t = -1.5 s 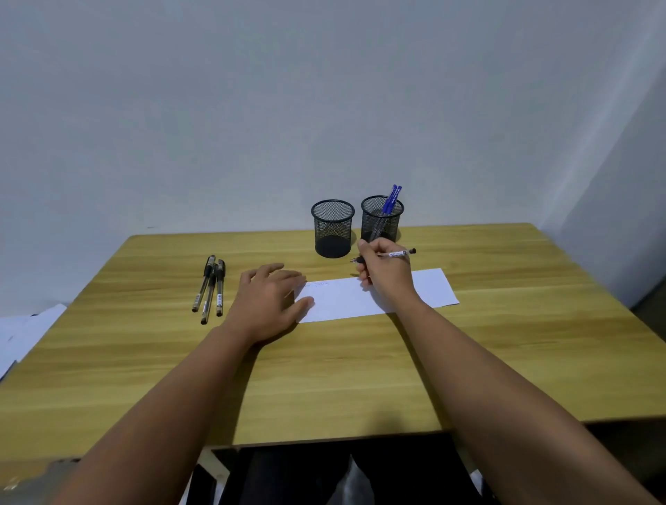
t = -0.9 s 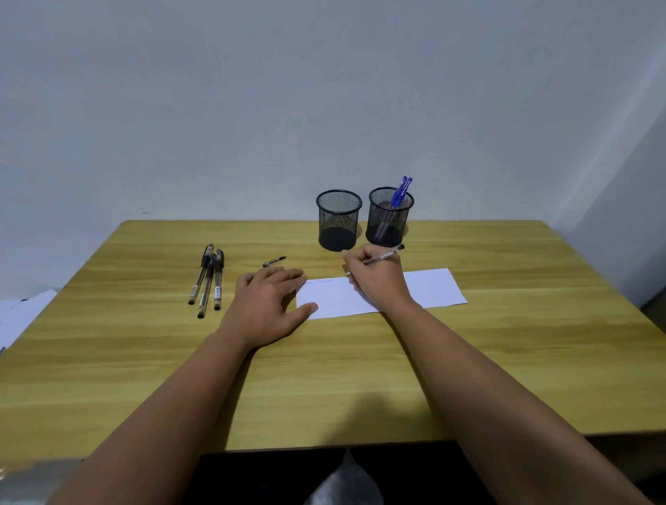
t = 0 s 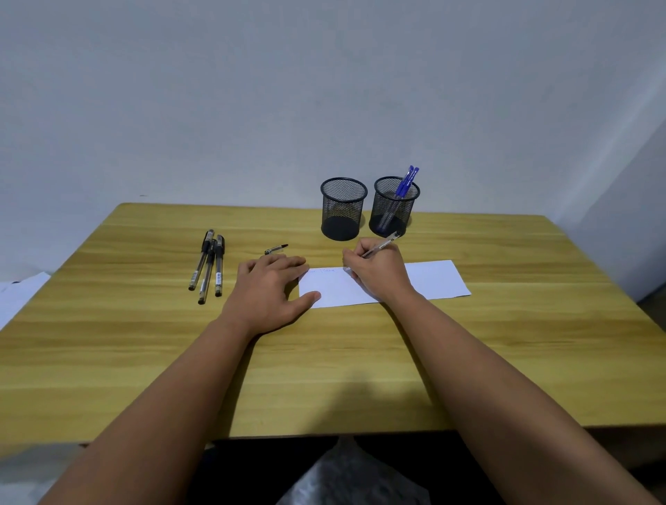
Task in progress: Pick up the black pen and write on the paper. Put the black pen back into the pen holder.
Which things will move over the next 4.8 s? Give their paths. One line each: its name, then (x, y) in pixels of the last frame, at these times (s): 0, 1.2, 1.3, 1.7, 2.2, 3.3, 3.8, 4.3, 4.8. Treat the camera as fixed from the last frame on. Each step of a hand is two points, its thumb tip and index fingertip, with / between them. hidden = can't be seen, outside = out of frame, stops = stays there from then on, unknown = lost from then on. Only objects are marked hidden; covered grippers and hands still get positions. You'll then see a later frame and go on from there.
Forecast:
black pen: (373, 251) (378, 250) (377, 250) (378, 248) (381, 248) (396, 241) (382, 230) (360, 239) (355, 241)
black pen cap: (276, 249) (276, 249) (276, 249) (276, 249) (276, 249) (276, 249) (280, 247) (285, 243) (309, 235)
left hand: (316, 292)/(307, 264) (316, 292)/(308, 265) (315, 291)/(307, 264) (315, 292)/(307, 265) (316, 292)/(307, 265) (316, 292)/(308, 264) (279, 253)/(273, 240) (280, 245)/(279, 241) (304, 238)/(307, 232)
right hand: (344, 253)/(353, 267) (350, 249)/(358, 265) (349, 249)/(358, 266) (351, 251)/(360, 267) (357, 249)/(366, 265) (367, 237)/(372, 252) (372, 217)/(362, 223) (360, 236)/(358, 240) (359, 240)/(357, 243)

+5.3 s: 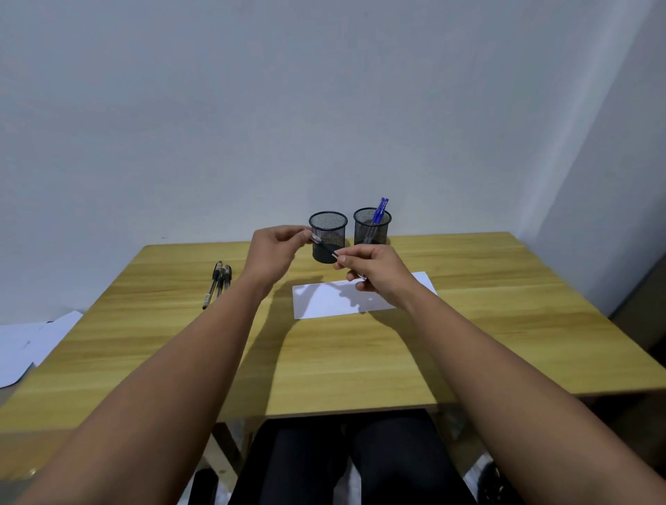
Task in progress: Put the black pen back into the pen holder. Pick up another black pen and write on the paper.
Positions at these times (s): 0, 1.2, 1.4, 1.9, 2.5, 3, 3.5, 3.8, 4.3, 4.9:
black pen: (338, 257) (338, 185) (331, 202) (324, 227) stops
black pen: (227, 279) (227, 279) (227, 279) (227, 279) (227, 279) (234, 278) (263, 251) (310, 234) (329, 245) (392, 246)
black pen cap: (315, 238) (342, 162) (332, 181) (318, 207) stops
black pen cap: (228, 272) (228, 272) (228, 272) (228, 272) (230, 268) (232, 265) (244, 262) (295, 252) (287, 265) (278, 279)
left hand: (310, 231)/(311, 231) (340, 235)/(300, 214) (340, 236)/(316, 223) (320, 230)/(295, 213) (224, 277)/(235, 274) (231, 278)/(238, 269) (248, 263)/(251, 260) (293, 254)/(292, 258) (315, 257)/(306, 279) (276, 282)/(268, 287)
right hand: (340, 259)/(336, 256) (336, 187)/(337, 183) (328, 206)/(333, 203) (318, 195)/(318, 196) (228, 298)/(246, 294) (238, 295)/(252, 289) (286, 243)/(286, 248) (313, 232)/(309, 240) (331, 238)/(321, 250) (379, 241)/(381, 249)

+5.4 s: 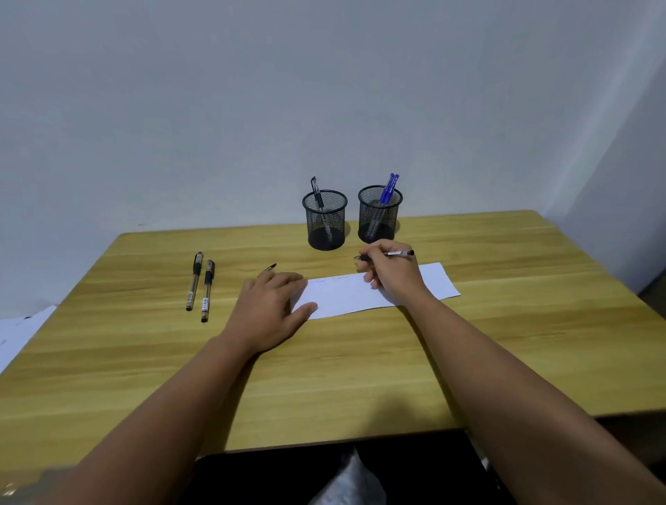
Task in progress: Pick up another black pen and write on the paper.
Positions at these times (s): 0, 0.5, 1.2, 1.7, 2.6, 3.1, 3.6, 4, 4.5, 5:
black pen: (385, 255) (388, 257) (385, 257) (386, 256) (387, 256) (391, 253) (392, 253) (393, 252) (398, 242) (366, 237)
left hand: (312, 302)/(306, 284) (311, 305)/(301, 281) (312, 303)/(302, 278) (311, 303)/(301, 278) (311, 303)/(301, 279) (312, 304)/(301, 280) (312, 303)/(302, 279) (312, 304)/(302, 280) (311, 303)/(298, 276) (265, 268)/(263, 265)
right hand: (370, 251)/(361, 260) (357, 249)/(365, 269) (358, 256)/(365, 273) (363, 253)/(370, 272) (368, 256)/(377, 273) (372, 257)/(383, 271) (373, 256)/(387, 269) (377, 254)/(391, 266) (371, 234)/(375, 250) (354, 230)/(347, 236)

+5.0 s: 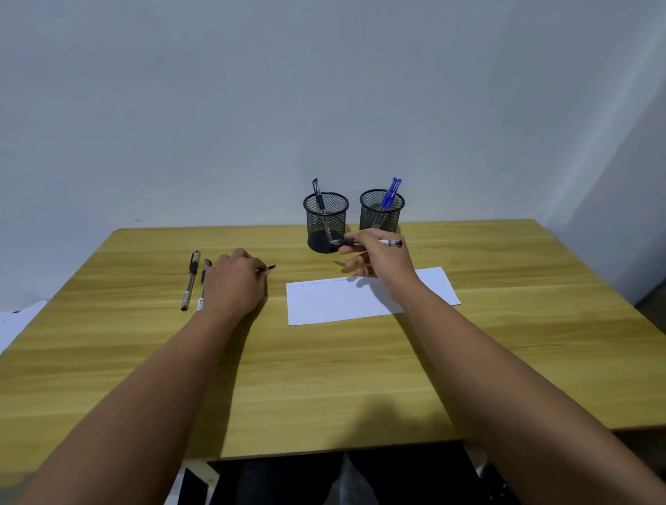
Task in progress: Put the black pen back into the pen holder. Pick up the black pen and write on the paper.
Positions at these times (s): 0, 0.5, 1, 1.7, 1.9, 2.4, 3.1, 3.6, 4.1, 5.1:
black pen: (366, 243) (345, 254) (358, 251) (360, 251) (357, 259) (351, 209) (326, 207) stops
black pen: (203, 285) (203, 285) (203, 285) (203, 285) (203, 285) (203, 285) (203, 285) (203, 285) (207, 291) (334, 190)
black pen cap: (266, 269) (290, 251) (300, 246) (326, 230) (326, 245) (326, 182) (326, 184) stops
black pen cap: (206, 268) (206, 268) (206, 268) (206, 268) (206, 268) (206, 268) (206, 268) (206, 268) (209, 274) (236, 275)
left hand: (263, 270)/(261, 267) (287, 255)/(292, 249) (301, 251)/(306, 245) (314, 219)/(321, 220) (313, 235)/(319, 235) (307, 200)/(309, 191) (330, 218)/(304, 205) (202, 249)/(211, 241) (199, 269)/(215, 264) (298, 207)/(293, 238)
right hand: (355, 235)/(348, 240) (339, 251)/(339, 252) (359, 244)/(361, 248) (363, 250)/(359, 245) (359, 261)/(356, 255) (350, 216)/(352, 221) (325, 188)/(331, 185) (239, 266)/(244, 270) (203, 290)/(224, 286) (331, 191)/(321, 199)

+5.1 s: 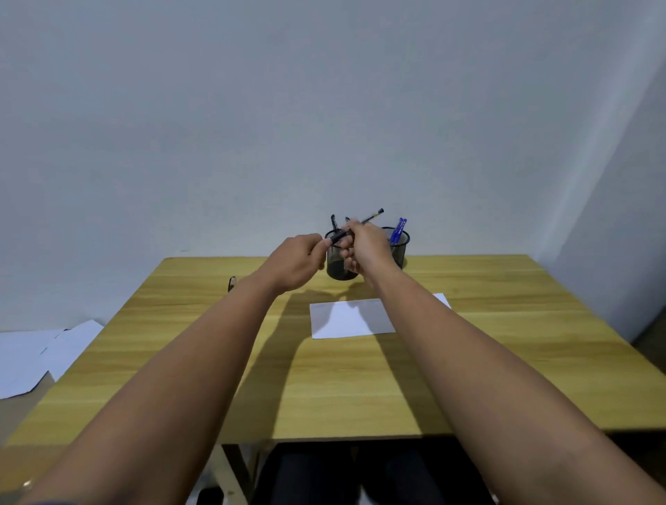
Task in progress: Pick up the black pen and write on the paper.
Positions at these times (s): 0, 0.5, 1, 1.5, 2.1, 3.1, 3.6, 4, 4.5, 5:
black pen: (355, 226) (428, 245) (417, 277) (415, 287) (410, 288) (414, 286) stops
black pen cap: (269, 295) (282, 295) stops
left hand: (327, 239)/(321, 263) (281, 295)/(275, 303) (322, 315)/(317, 303) (323, 323)/(317, 307) stops
right hand: (351, 226)/(344, 233) (413, 245)/(410, 250) (393, 270)/(395, 282) (390, 280)/(397, 298) (384, 287)/(392, 301) (391, 285)/(400, 302) (391, 287)/(395, 302) (393, 288)/(403, 301) (395, 288)/(404, 302) (400, 286)/(408, 300)

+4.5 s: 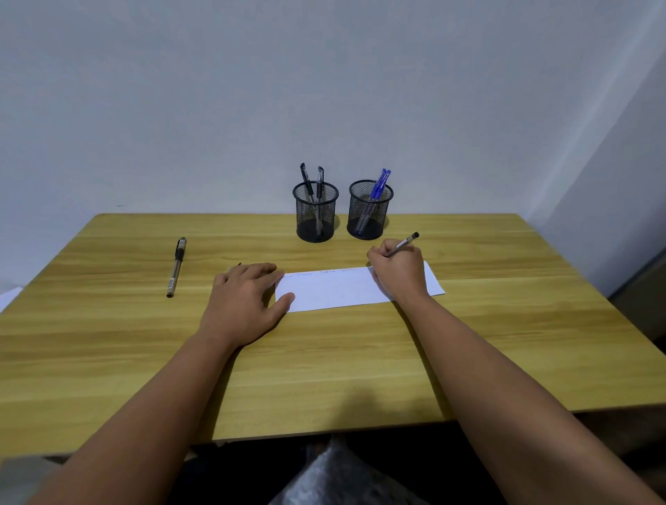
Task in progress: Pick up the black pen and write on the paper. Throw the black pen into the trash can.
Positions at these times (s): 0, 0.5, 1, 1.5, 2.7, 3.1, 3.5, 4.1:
black pen: (394, 250) (396, 249) (405, 245) (382, 238) (324, 252) (339, 257) (354, 276) outside
black pen cap: (239, 263) (239, 263) (239, 263) (233, 271) (285, 253) (312, 241) (332, 252) outside
left hand: (287, 296)/(282, 276) (287, 296)/(283, 277) (288, 295)/(283, 276) (237, 272)/(230, 263) (282, 257)/(286, 249) (301, 224)/(311, 225) (324, 232)/(332, 233) (581, 351)/(551, 324)
right hand: (374, 254)/(383, 269) (380, 251)/(389, 267) (378, 239)/(385, 259) (354, 229)/(359, 244) (328, 251)/(327, 254) (342, 265)/(336, 264) (354, 278)/(349, 278) outside

